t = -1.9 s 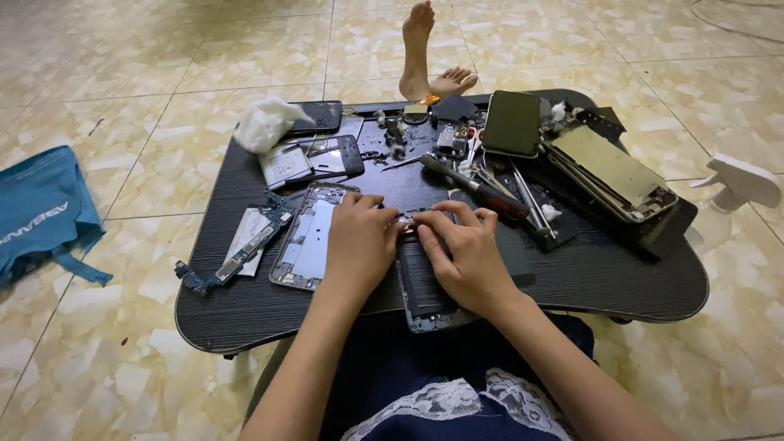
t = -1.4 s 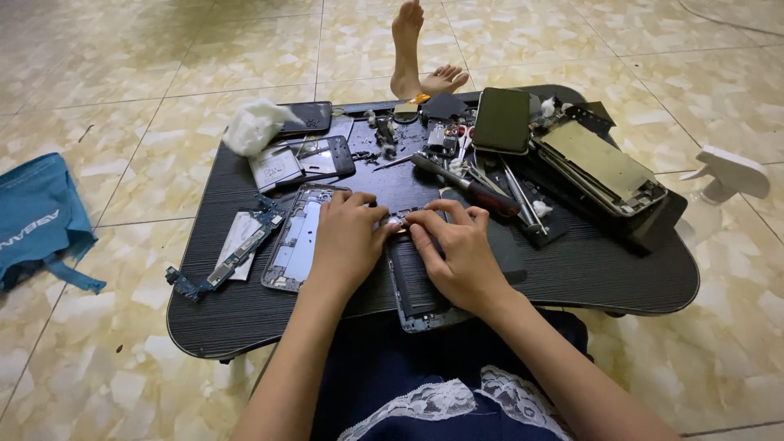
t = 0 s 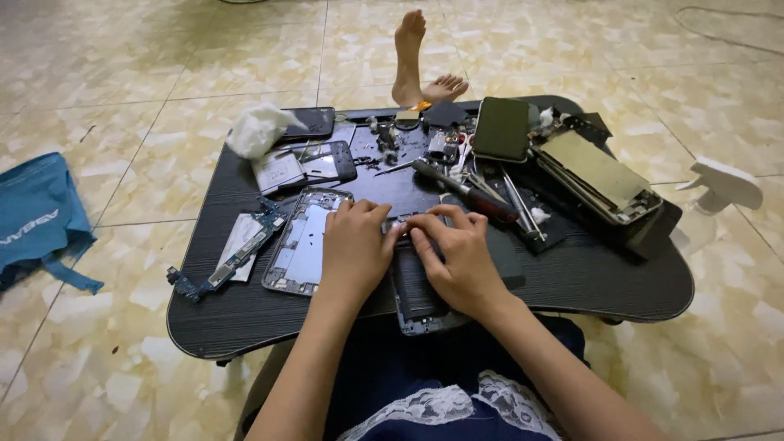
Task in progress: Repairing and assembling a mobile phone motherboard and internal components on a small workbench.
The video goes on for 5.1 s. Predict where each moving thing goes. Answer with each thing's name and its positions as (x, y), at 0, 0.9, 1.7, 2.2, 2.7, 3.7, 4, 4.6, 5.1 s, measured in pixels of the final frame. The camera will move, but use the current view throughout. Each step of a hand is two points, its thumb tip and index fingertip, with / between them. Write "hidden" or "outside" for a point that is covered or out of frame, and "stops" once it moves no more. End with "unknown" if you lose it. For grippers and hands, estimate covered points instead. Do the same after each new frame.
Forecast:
left hand: (399, 227)/(391, 211) (399, 235)/(385, 223) (408, 227)/(382, 208) (401, 216)/(386, 211) (396, 228)/(380, 220) (392, 229)/(375, 225) (392, 227)/(375, 226) (393, 226)/(377, 223) (402, 224)/(385, 220)
right hand: (415, 232)/(404, 227) (432, 221)/(436, 200) (432, 220)/(446, 200) (432, 218)/(447, 201) (408, 236)/(434, 208) (411, 235)/(434, 215) (410, 233)/(430, 219) (474, 203)/(477, 205) (520, 205)/(529, 207)

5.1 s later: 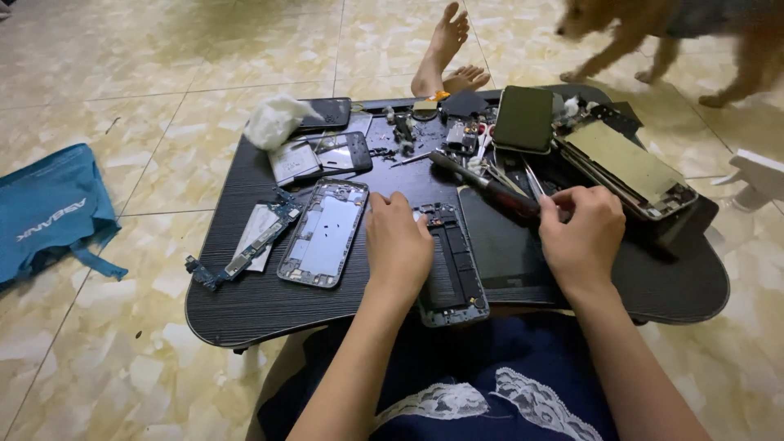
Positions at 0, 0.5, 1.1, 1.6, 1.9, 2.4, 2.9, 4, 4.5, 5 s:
slim silver precision screwdriver: (538, 194) (544, 198) (541, 192) (505, 206) (512, 207) (504, 211) stops
left hand: (422, 220)/(404, 216) (427, 215)/(408, 216) (431, 213)/(412, 207) (455, 229)/(445, 203) (453, 208)/(452, 217) (396, 217)/(398, 215) (336, 219)/(326, 218) (322, 206)/(308, 200) (328, 205)/(331, 211) (327, 199)/(335, 211)
right hand: (545, 203)/(555, 205) (543, 210)/(557, 218) (550, 187)/(556, 196) (534, 186)/(525, 198) (544, 186)/(532, 199) (511, 195)/(502, 199) stops

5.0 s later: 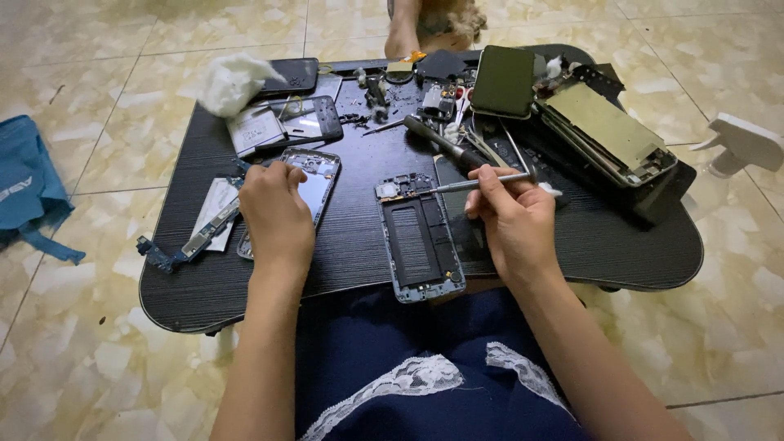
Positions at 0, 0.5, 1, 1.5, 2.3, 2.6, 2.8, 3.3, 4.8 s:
left hand: (291, 170)/(302, 182) (291, 174)/(299, 183) (303, 187)/(297, 168) (300, 192)/(302, 170) (304, 192)/(292, 169) (307, 192)/(292, 168) (309, 191)/(295, 169) (314, 188)/(301, 168) (394, 172)/(383, 174)
right hand: (487, 165)/(475, 171) (486, 166)/(474, 171) (485, 167)/(474, 172) (482, 168)/(474, 171) (469, 171)/(459, 174) (469, 171)/(458, 174) (470, 172)/(459, 175) (475, 173)/(465, 172) (460, 168)/(462, 165)

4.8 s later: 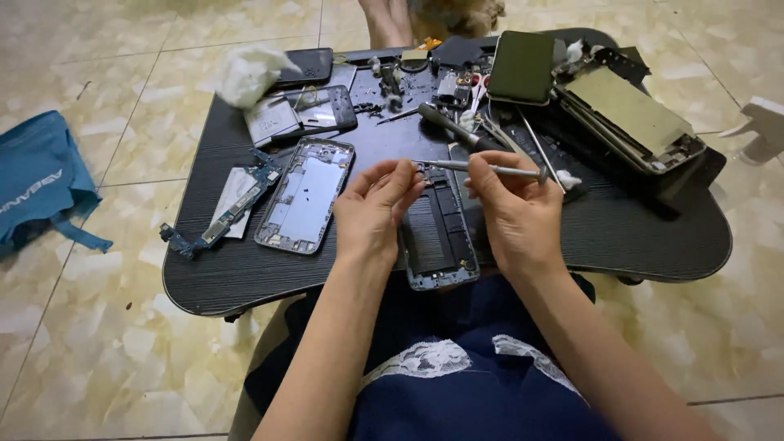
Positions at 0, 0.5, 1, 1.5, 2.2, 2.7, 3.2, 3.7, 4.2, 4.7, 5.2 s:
slim silver precision screwdriver: (483, 168) (482, 167) (479, 168) (478, 170) (476, 172) (476, 171) (476, 172) (481, 171) (481, 168) (467, 145) (452, 132)
left hand: (406, 163)/(395, 165) (402, 169)/(396, 174) (405, 170)/(396, 178) (410, 177)/(394, 180) (404, 176)/(394, 181) (402, 178)/(393, 180) (402, 178)/(393, 180) (390, 179)/(374, 177) (405, 197)/(385, 183) stops
right hand: (474, 157)/(475, 154) (488, 149)/(480, 160) (483, 152)/(477, 161) (478, 154)/(474, 163) (469, 157)/(466, 167) (472, 158)/(468, 167) (473, 157)/(469, 166) (483, 157)/(477, 162) (484, 153)/(478, 160) (465, 135)/(457, 143) (437, 126)/(438, 122)

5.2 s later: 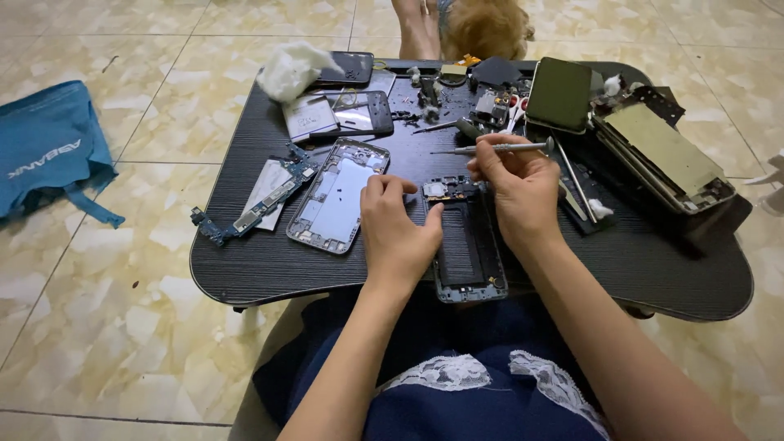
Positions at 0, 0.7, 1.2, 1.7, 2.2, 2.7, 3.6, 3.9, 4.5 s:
slim silver precision screwdriver: (494, 148) (462, 142) (457, 146) (454, 147) (441, 138) (432, 140) (428, 139) (430, 139) (437, 140)
left hand: (438, 209)/(417, 195) (438, 210)/(417, 197) (438, 210)/(415, 199) (438, 211)/(415, 200) (427, 188)/(415, 179) (409, 154)/(417, 136) (445, 133)/(434, 124) (437, 133)/(432, 123) (444, 136)/(442, 122)
right hand: (480, 141)/(480, 137) (446, 137)/(448, 149) (442, 141)/(444, 153) (436, 144)/(440, 154) (427, 147)/(432, 152) (421, 155)/(429, 158) (426, 168)/(429, 162) (423, 170)/(423, 164) (432, 167)/(430, 161)

